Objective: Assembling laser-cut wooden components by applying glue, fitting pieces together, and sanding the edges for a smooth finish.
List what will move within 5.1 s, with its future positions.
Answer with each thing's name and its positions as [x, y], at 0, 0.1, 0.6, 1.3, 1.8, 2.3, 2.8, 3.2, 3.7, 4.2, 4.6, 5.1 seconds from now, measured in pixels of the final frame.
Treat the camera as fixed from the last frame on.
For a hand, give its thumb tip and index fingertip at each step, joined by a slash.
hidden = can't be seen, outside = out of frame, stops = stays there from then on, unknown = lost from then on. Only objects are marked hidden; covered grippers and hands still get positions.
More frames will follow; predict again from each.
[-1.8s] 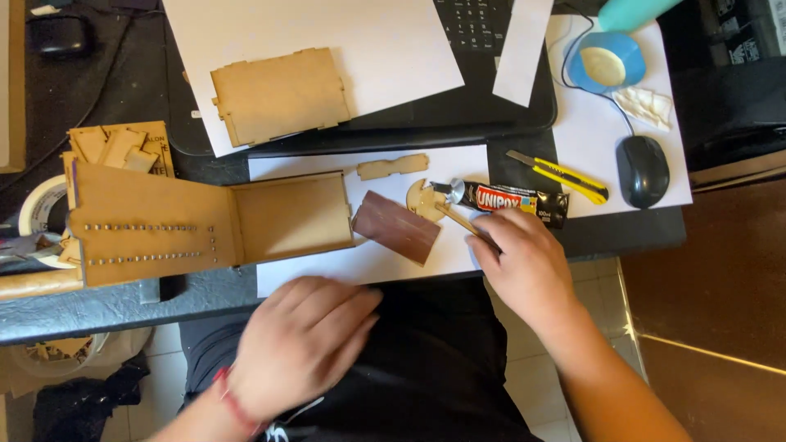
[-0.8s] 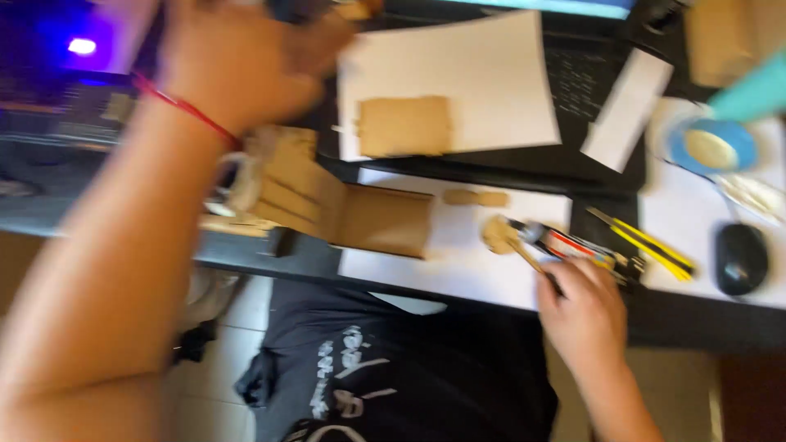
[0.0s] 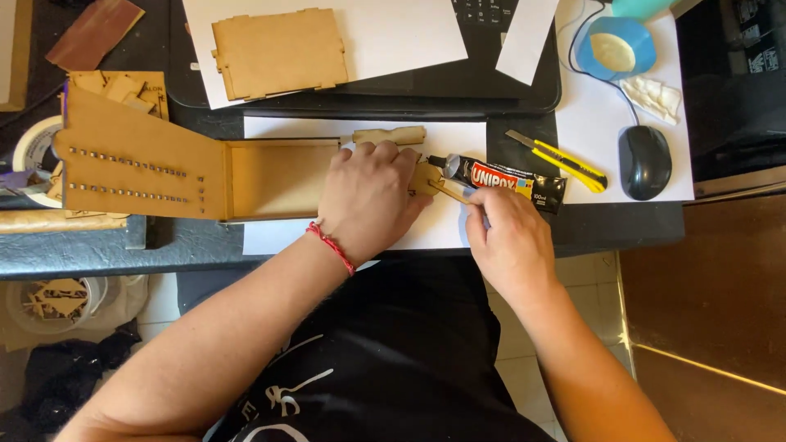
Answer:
thin wooden glue stick: [458, 196] [458, 195] [447, 188] [452, 191] [479, 160] [452, 185] [490, 190] [528, 236] [517, 201] [416, 229] [426, 245] [458, 245]
small notched wooden strip: [388, 135] [388, 135] [388, 135] [388, 135] [388, 135] [388, 135] [388, 135] [399, 137] [420, 202] [374, 235] [373, 249] [380, 258]
left hand: [420, 203]/[406, 162] [422, 203]/[407, 162] [418, 201]/[406, 165] [416, 203]/[404, 161] [416, 202]/[404, 160] [314, 244]/[306, 157] [337, 227]/[332, 214] [367, 143]/[377, 136] [410, 241]/[407, 223] [368, 274]/[371, 238] [372, 283]/[368, 258] [373, 290]/[371, 263]
right hand: [475, 205]/[472, 201] [476, 208]/[474, 203] [464, 197]/[461, 193] [461, 203]/[459, 199] [507, 176]/[491, 182] [479, 194]/[458, 195] [495, 211]/[484, 209] [529, 251]/[509, 247] [524, 225]/[486, 217] [448, 235]/[422, 226] [451, 251]/[444, 230] [489, 241]/[486, 234]

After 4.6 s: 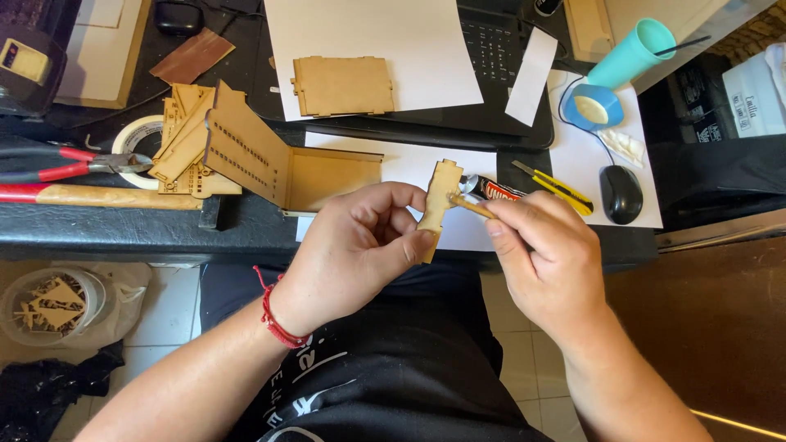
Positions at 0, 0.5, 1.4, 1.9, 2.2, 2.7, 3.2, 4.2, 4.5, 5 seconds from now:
thin wooden glue stick: [475, 209] [500, 207] [504, 210] [509, 218] [487, 236] [510, 215] [495, 240] [484, 265] [476, 271] [480, 284]
small notched wooden strip: [437, 209] [441, 217] [450, 220] [456, 226] [458, 228] stops
left hand: [433, 237]/[430, 218] [432, 245]/[431, 225] [443, 251]/[439, 233] [450, 254]/[447, 237] [456, 257]/[454, 241] [457, 262]/[453, 244] [455, 252]/[454, 243] [444, 250]/[452, 238] stops
right hand: [492, 218]/[486, 202] [521, 209]/[520, 200] [525, 222]/[526, 214] [527, 226]/[533, 220] [507, 235]/[510, 239] [529, 221]/[533, 230] [507, 247]/[521, 240] [503, 269]/[502, 258] [496, 273]/[494, 263] [502, 282]/[502, 278]

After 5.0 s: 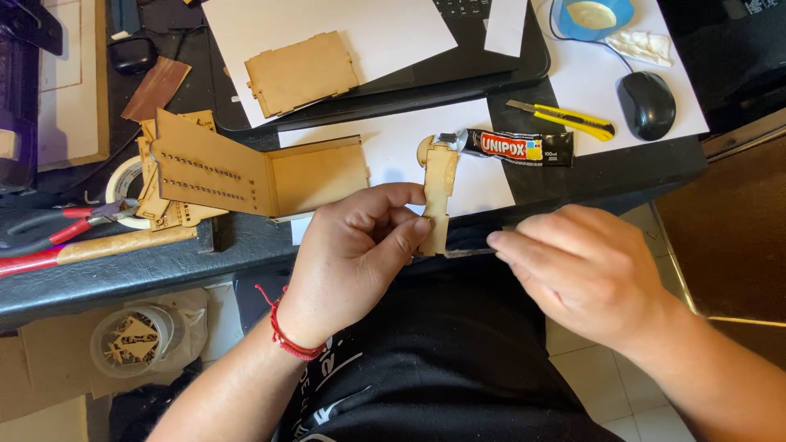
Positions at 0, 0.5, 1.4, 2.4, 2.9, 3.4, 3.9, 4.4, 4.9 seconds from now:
thin wooden glue stick: [473, 252] [469, 253] [486, 226] [469, 244] [483, 240] [480, 241] [484, 233] [473, 239] [495, 201]
small notched wooden strip: [437, 201] [441, 204] [442, 207] [418, 195] [422, 196] [423, 199] [415, 197] [411, 193] [440, 224]
left hand: [424, 225]/[428, 207] [430, 226]/[433, 211] [432, 228]/[432, 214] [423, 214]/[408, 213] [432, 214]/[416, 221] [433, 218]/[414, 225] [426, 217]/[407, 220] [423, 211]/[403, 217] [434, 249]/[436, 226]
right hand: [498, 244]/[494, 240] [499, 239]/[493, 242] [510, 228]/[512, 216] [487, 249]/[487, 240] [499, 247]/[498, 237] [502, 244]/[502, 239] [507, 239]/[506, 232] [497, 243]/[493, 239] [518, 202]/[508, 188]

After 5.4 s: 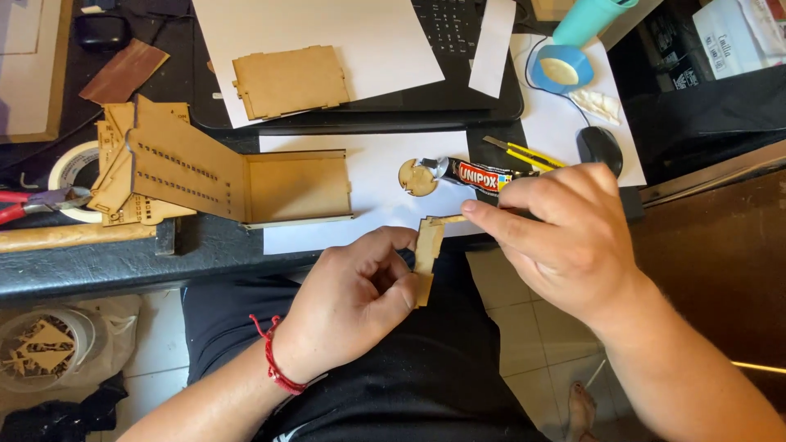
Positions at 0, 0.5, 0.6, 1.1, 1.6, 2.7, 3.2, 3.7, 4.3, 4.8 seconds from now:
thin wooden glue stick: [452, 220] [448, 223] [449, 223] [455, 228] [457, 229] [473, 223] [464, 231] [490, 242] [515, 253] [505, 250]
small notched wooden strip: [425, 260] [412, 256] [412, 255] [416, 257] [418, 265] [420, 275] [422, 274] [427, 240] [462, 270] [459, 264]
left hand: [399, 286]/[419, 253] [391, 276]/[408, 240] [388, 275]/[409, 242] [389, 277]/[410, 249] [391, 288]/[420, 270] [397, 292]/[427, 274] [401, 289]/[428, 269] [419, 261]/[419, 243] [453, 282]/[461, 277] [461, 278]/[463, 265]
right hand: [477, 208]/[466, 210] [485, 210]/[466, 211] [471, 208]/[468, 209] [493, 184]/[472, 214] [488, 192]/[479, 206] [499, 195]/[492, 206] [481, 212]/[473, 214] [479, 255]/[472, 245] [477, 273]/[466, 269] [465, 270]/[465, 272]

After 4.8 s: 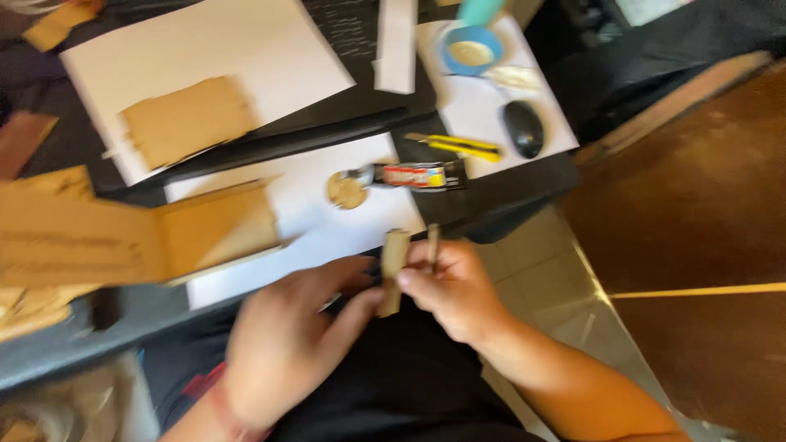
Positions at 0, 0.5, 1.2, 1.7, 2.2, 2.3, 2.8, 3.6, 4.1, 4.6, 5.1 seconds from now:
thin wooden glue stick: [434, 247] [496, 240] [514, 226] [425, 244] [360, 198] [356, 192] [356, 190] [371, 164] [393, 235] [383, 234] [418, 241]
small notched wooden strip: [392, 271] [457, 256] [468, 237] [381, 261] [364, 254] [359, 249] [359, 238] [357, 235] [344, 242] [352, 248] [352, 248]
right hand: [399, 276]/[400, 278] [462, 259]/[460, 255] [474, 245]/[471, 239] [400, 261]/[401, 258] [385, 206]/[373, 200] [387, 201]/[379, 204] [377, 189]/[365, 190] [394, 171]/[382, 175] [418, 237]/[402, 226] [414, 235]/[395, 227] [439, 248]/[425, 233]

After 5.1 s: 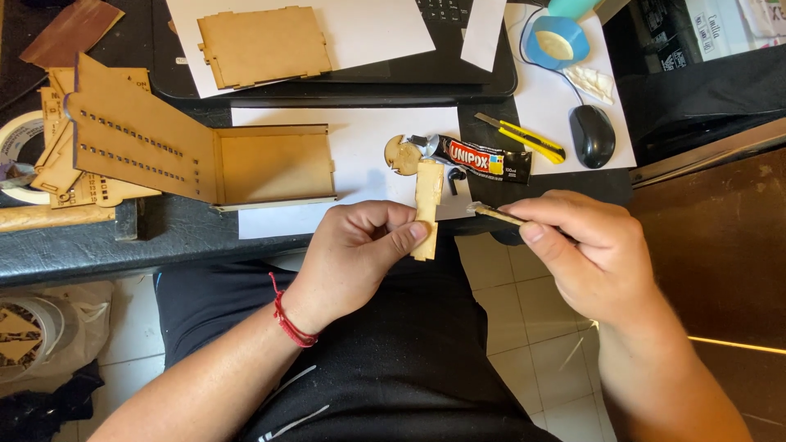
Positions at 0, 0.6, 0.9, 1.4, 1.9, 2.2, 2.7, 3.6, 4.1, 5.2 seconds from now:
thin wooden glue stick: [501, 216] [469, 223] [465, 239] [488, 244] [466, 245] [467, 248] [459, 260] [466, 259] [471, 270] [494, 226]
small notched wooden strip: [426, 210] [436, 221] [437, 227] [434, 230] [430, 209] [431, 208] [427, 205] [427, 204] [430, 206] [433, 213]
left hand: [423, 227]/[425, 243] [425, 233]/[439, 247] [424, 238]/[442, 246] [420, 238]/[434, 246] [425, 229]/[426, 237] [425, 229]/[427, 233] [423, 225]/[423, 233] [421, 224]/[424, 234] [420, 217]/[430, 228] [430, 234]/[436, 237]
right hand: [523, 227]/[509, 210] [494, 228]/[486, 217] [494, 244]/[481, 228] [515, 246]/[501, 232] [498, 241]/[488, 235] [499, 242]/[493, 246] [494, 253]/[486, 256] [499, 254]/[493, 250] [498, 266]/[498, 260] [523, 233]/[517, 220]

